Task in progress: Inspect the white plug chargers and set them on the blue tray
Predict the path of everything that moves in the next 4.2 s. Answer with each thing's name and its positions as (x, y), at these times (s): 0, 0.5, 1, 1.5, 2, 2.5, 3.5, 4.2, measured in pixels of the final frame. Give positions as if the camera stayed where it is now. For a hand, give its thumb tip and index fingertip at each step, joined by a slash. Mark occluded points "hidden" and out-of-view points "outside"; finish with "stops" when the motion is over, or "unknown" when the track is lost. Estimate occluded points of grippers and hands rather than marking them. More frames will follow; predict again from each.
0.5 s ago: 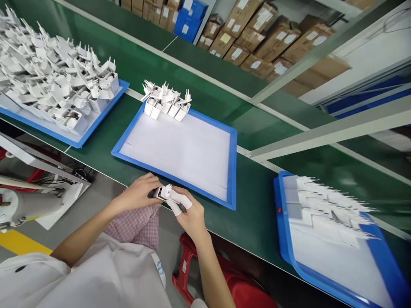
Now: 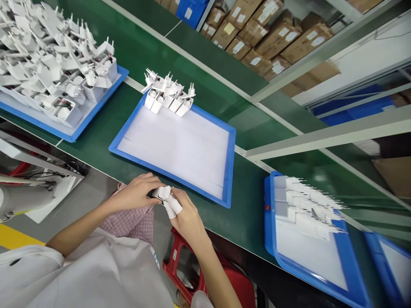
white plug charger: (163, 194) (168, 197) (168, 200) (167, 199) (173, 208) (172, 195) (187, 259) (198, 254)
left hand: (162, 201)/(166, 192) (167, 191)/(170, 192) (169, 194)/(169, 194) (170, 198)/(168, 195) (132, 179)/(136, 181) (170, 184)/(172, 186) (181, 263)/(200, 234) (180, 259)/(194, 244)
right hand: (169, 202)/(161, 192) (172, 200)/(171, 193) (173, 198)/(173, 194) (168, 204)/(171, 195) (173, 209)/(178, 206) (169, 200)/(173, 192) unknown

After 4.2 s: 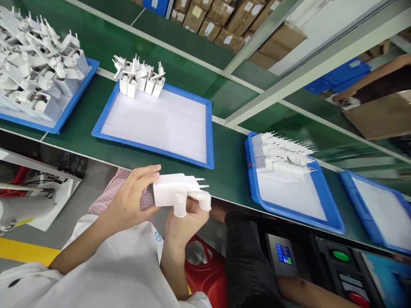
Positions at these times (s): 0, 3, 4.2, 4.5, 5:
white plug charger: (158, 86) (158, 86) (162, 83) (177, 129) (145, 165)
left hand: (163, 201)/(165, 176) (155, 168)/(158, 163) (153, 167)/(156, 162) (151, 165)/(155, 156) (147, 164)/(150, 158)
right hand: (175, 191)/(180, 190) (268, 146)/(262, 139) (158, 93)/(168, 75) (167, 134)/(181, 114) (156, 166)/(155, 153)

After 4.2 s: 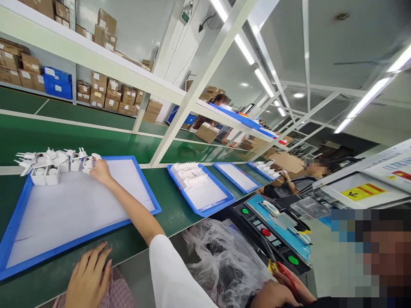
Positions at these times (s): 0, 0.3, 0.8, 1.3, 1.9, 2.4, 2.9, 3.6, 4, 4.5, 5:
white plug charger: (89, 164) (116, 205) (98, 273) (95, 274) (94, 276) (94, 277) (115, 274) (106, 264) (106, 264) (111, 259) (111, 261)
left hand: (108, 260)/(110, 249) (105, 260)/(106, 244) (99, 264)/(100, 253) (98, 267)/(99, 263) (93, 271)/(98, 264) (92, 269)/(96, 264) (103, 264)/(99, 235) (104, 265)/(102, 259) (96, 263)/(102, 250) (101, 253)/(106, 251) (98, 256)/(98, 250)
right hand: (87, 173)/(92, 157) (110, 213)/(116, 188) (111, 259)/(104, 245) (108, 257)/(108, 257) (109, 255)/(105, 259) (109, 257)/(102, 264) (93, 295)/(107, 257) (107, 275)/(103, 264) (110, 271)/(105, 262) (114, 257)/(110, 247) (109, 265)/(108, 259)

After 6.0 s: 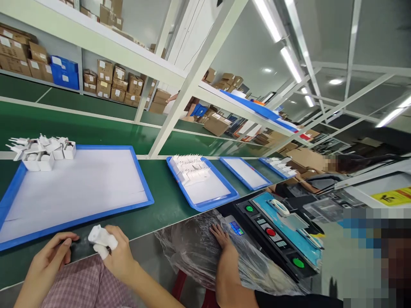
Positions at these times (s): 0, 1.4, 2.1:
white plug charger: (98, 237) (151, 245) (196, 199)
left hand: (72, 240)/(73, 238) (160, 263)/(160, 227) (120, 240)/(123, 225)
right hand: (95, 249)/(97, 236) (147, 228)/(140, 233) (199, 197)/(199, 200)

